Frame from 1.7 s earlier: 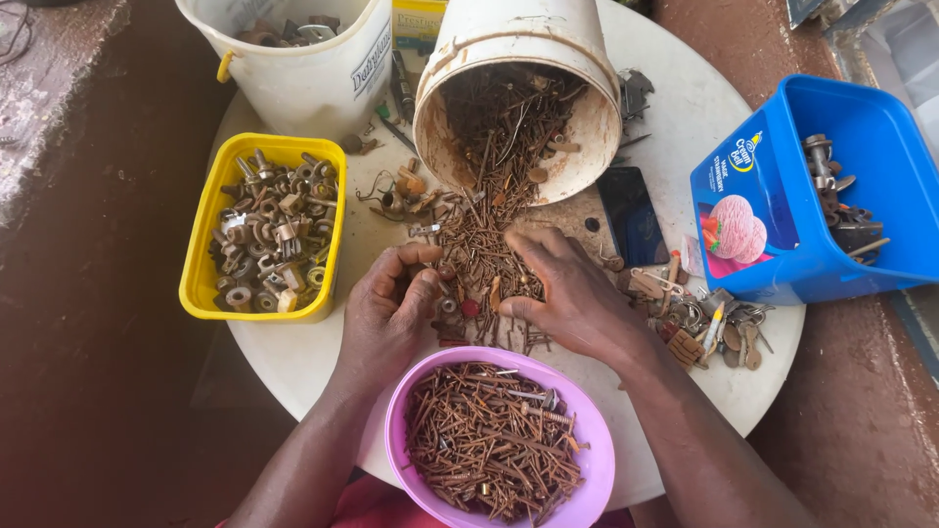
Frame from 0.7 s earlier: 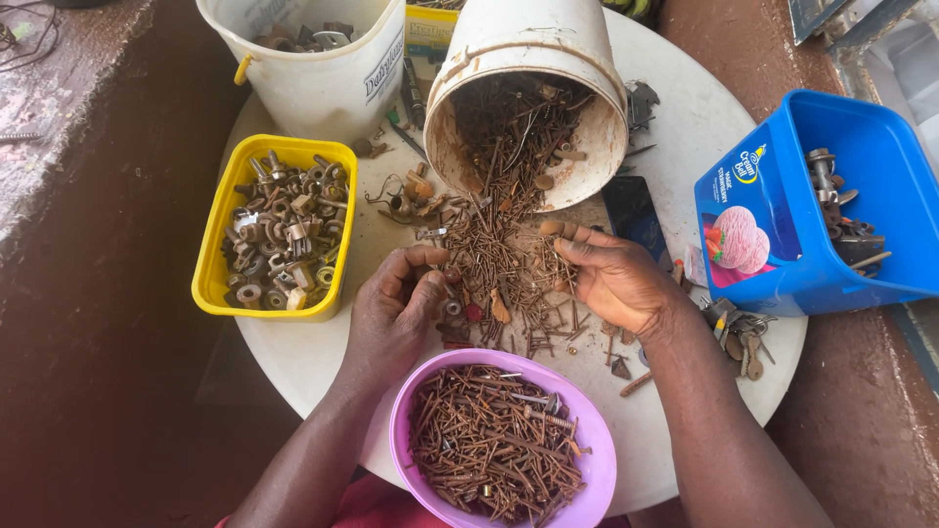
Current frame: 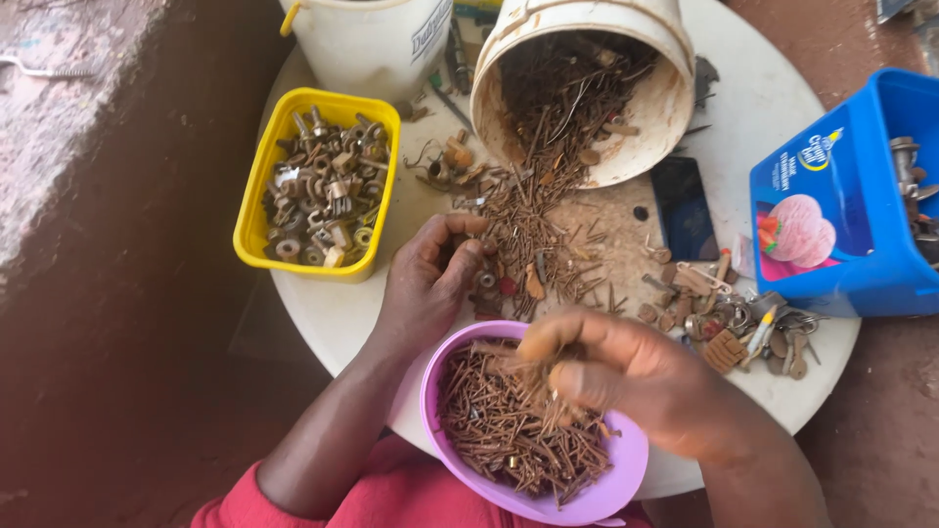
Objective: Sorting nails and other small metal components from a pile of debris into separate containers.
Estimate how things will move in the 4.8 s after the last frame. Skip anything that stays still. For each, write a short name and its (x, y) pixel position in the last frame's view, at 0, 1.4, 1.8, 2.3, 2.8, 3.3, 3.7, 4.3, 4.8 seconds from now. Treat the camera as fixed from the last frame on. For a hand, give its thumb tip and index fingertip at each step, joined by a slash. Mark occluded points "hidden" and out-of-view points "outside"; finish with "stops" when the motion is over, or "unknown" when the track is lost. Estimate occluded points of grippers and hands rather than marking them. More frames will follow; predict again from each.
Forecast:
handful of rusty nails: (549, 384) (516, 398) hidden hidden hidden hidden hidden hidden hidden
left hand: (478, 244)/(486, 229) (476, 243)/(485, 229) (470, 237)/(477, 217) (503, 265)/(505, 239) (516, 278)/(514, 271) (454, 225)/(456, 190) stops
right hand: (560, 369)/(534, 356) (518, 439)/(517, 430) (583, 301)/(571, 283) (571, 285)/(575, 277) (565, 212)/(556, 211) (577, 212)/(557, 213) (564, 227)/(557, 234) (518, 292)/(541, 217) (531, 292)/(556, 206)

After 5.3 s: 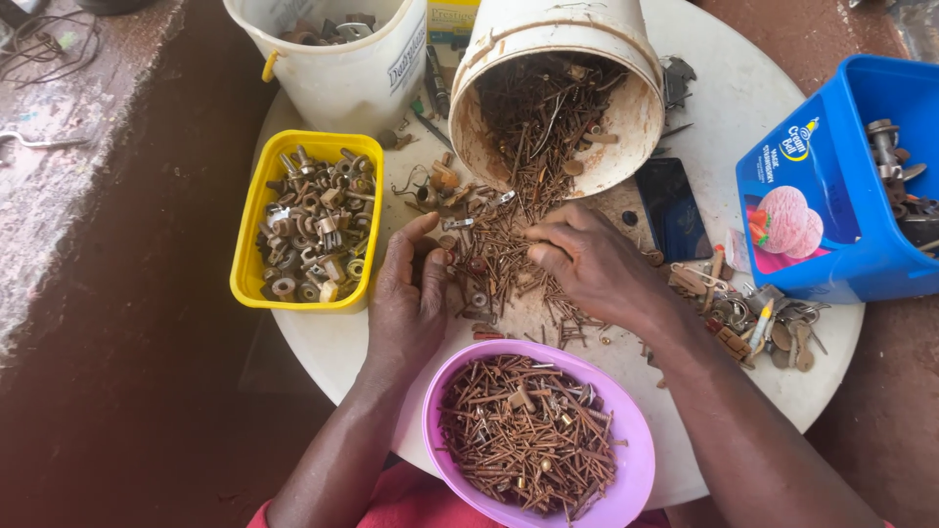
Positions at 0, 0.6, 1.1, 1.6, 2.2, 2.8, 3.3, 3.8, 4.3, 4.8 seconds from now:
handful of rusty nails: (525, 255) (528, 255) (562, 233) (522, 363) (573, 429) hidden hidden hidden hidden hidden
right hand: (526, 254)/(524, 230) (524, 262)/(519, 241) (552, 246)/(544, 230) (506, 378)/(489, 375) (593, 455)/(563, 419) (552, 328)/(548, 260) (509, 269)/(493, 228) (531, 249)/(518, 249) (492, 265)/(482, 253) (492, 240)/(490, 238)

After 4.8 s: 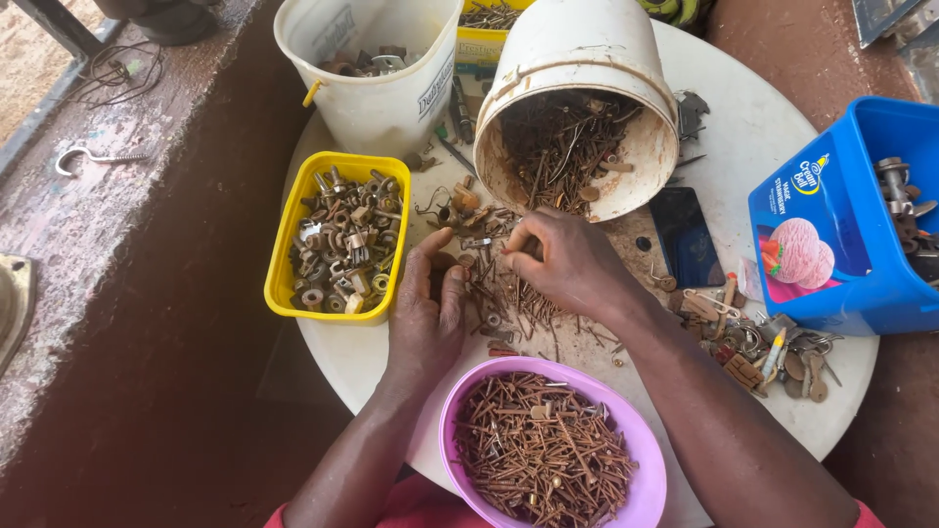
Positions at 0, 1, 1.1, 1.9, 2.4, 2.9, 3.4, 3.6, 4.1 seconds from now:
left hand: (456, 269)/(449, 234) (458, 275)/(459, 259) (457, 276)/(459, 259) (457, 273)/(459, 254) stops
right hand: (514, 261)/(512, 259) (501, 228)/(467, 193) (504, 235)/(473, 198) (515, 269)/(507, 272) (525, 326)/(557, 258) (531, 255)/(534, 267) (540, 277)/(546, 290) (533, 243)/(535, 261) (526, 231)/(517, 238)

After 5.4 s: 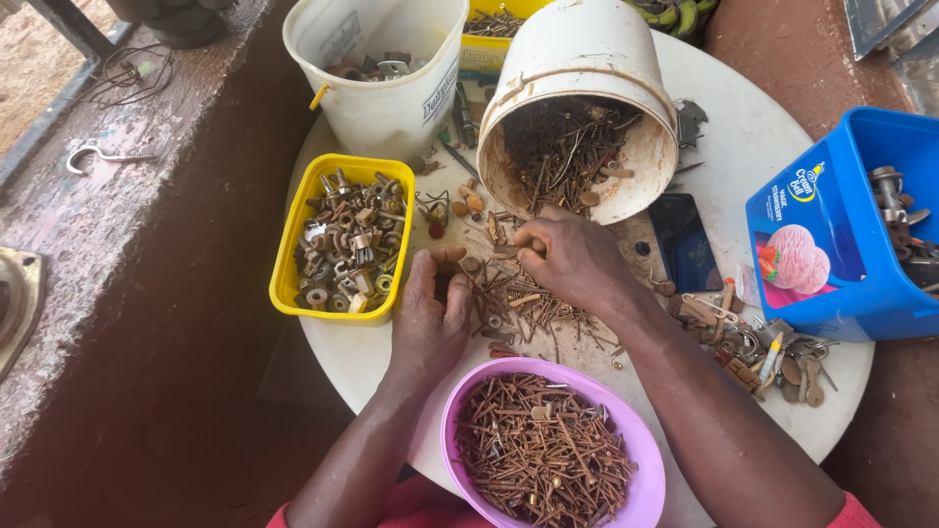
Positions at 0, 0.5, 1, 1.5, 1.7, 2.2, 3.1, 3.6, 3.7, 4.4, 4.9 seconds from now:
left hand: (459, 277)/(462, 253) (484, 287)/(485, 276) (444, 271)/(446, 235) (442, 279)/(459, 271) (441, 283)/(458, 277) (440, 284)/(455, 271) (439, 283)/(456, 272) (444, 280)/(463, 273) (445, 279)/(466, 273) (465, 283)/(485, 292) (480, 283)/(496, 282)
right hand: (524, 253)/(519, 252) (552, 257)/(551, 261) (503, 245)/(492, 248) (516, 259)/(507, 261) (499, 262)/(493, 263) (485, 273)/(487, 270) (509, 232)/(488, 246) (550, 264)/(524, 279) (564, 254)/(537, 261) (558, 282)/(522, 257) (607, 269)/(596, 260)

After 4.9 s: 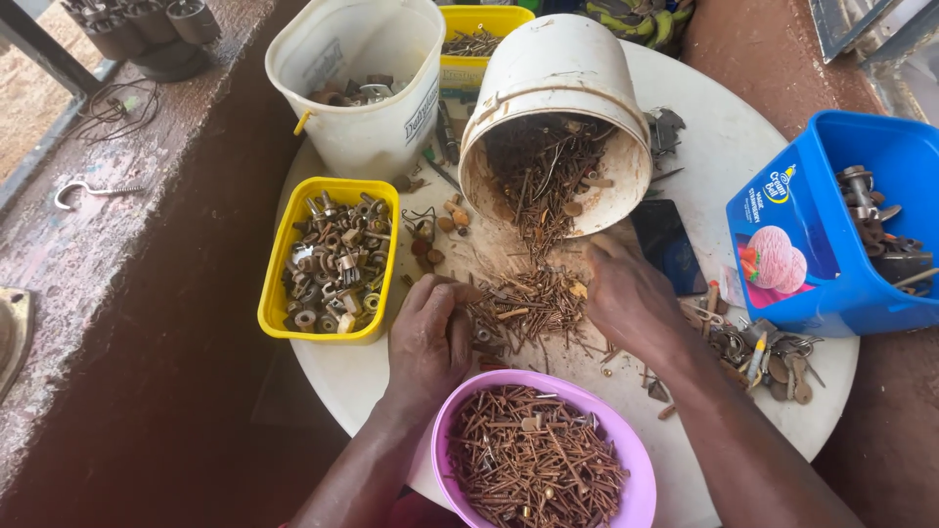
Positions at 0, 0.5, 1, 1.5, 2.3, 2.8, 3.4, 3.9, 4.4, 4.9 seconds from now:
left hand: (461, 298)/(477, 296) (465, 298)/(485, 282) (521, 300)/(520, 285) (477, 270)/(481, 265) (471, 278)/(483, 245) (458, 280)/(471, 232) (464, 281)/(469, 244) (465, 296)/(469, 259) (468, 283)/(473, 271) (456, 289)/(478, 263)
right hand: (589, 278)/(578, 269) (561, 274)/(554, 273) (555, 275)/(547, 265) (580, 250)/(566, 242) (515, 262)/(496, 234) (594, 255)/(575, 239) (579, 269)/(562, 237) (573, 281)/(557, 244) (495, 262)/(468, 238) (534, 355)/(514, 270)

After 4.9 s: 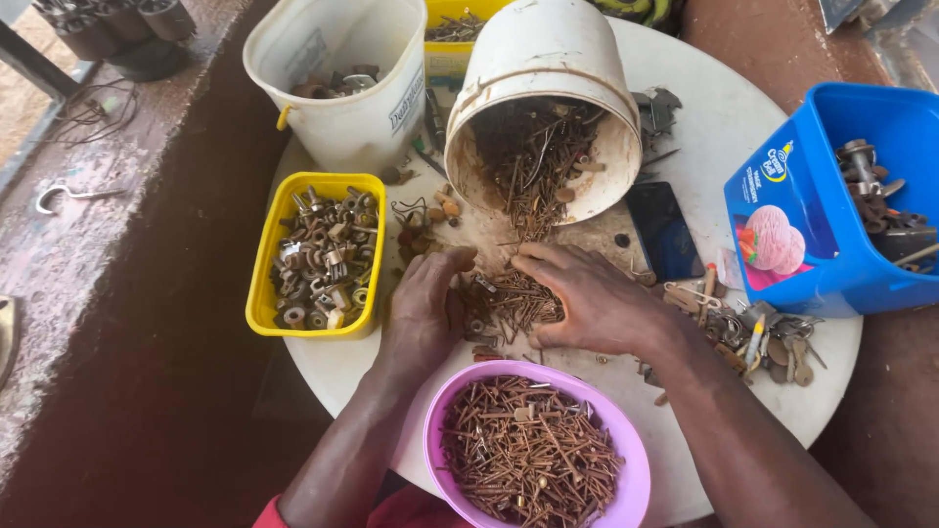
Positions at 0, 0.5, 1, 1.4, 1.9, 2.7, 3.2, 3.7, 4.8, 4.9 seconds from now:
handful of rusty nails: (528, 299) (520, 286) (523, 287) (533, 277) (555, 280) hidden hidden hidden hidden hidden
left hand: (451, 281)/(473, 253) (447, 280)/(465, 264) (440, 278)/(455, 273) stops
right hand: (532, 345)/(510, 259) (531, 293)/(507, 264) (530, 302)/(501, 278) (540, 295)/(524, 291) (555, 306)/(531, 295) (545, 398)/(506, 390) (556, 324)/(545, 281) (571, 337)/(560, 287) (536, 294)/(514, 283) (537, 294)/(518, 283)

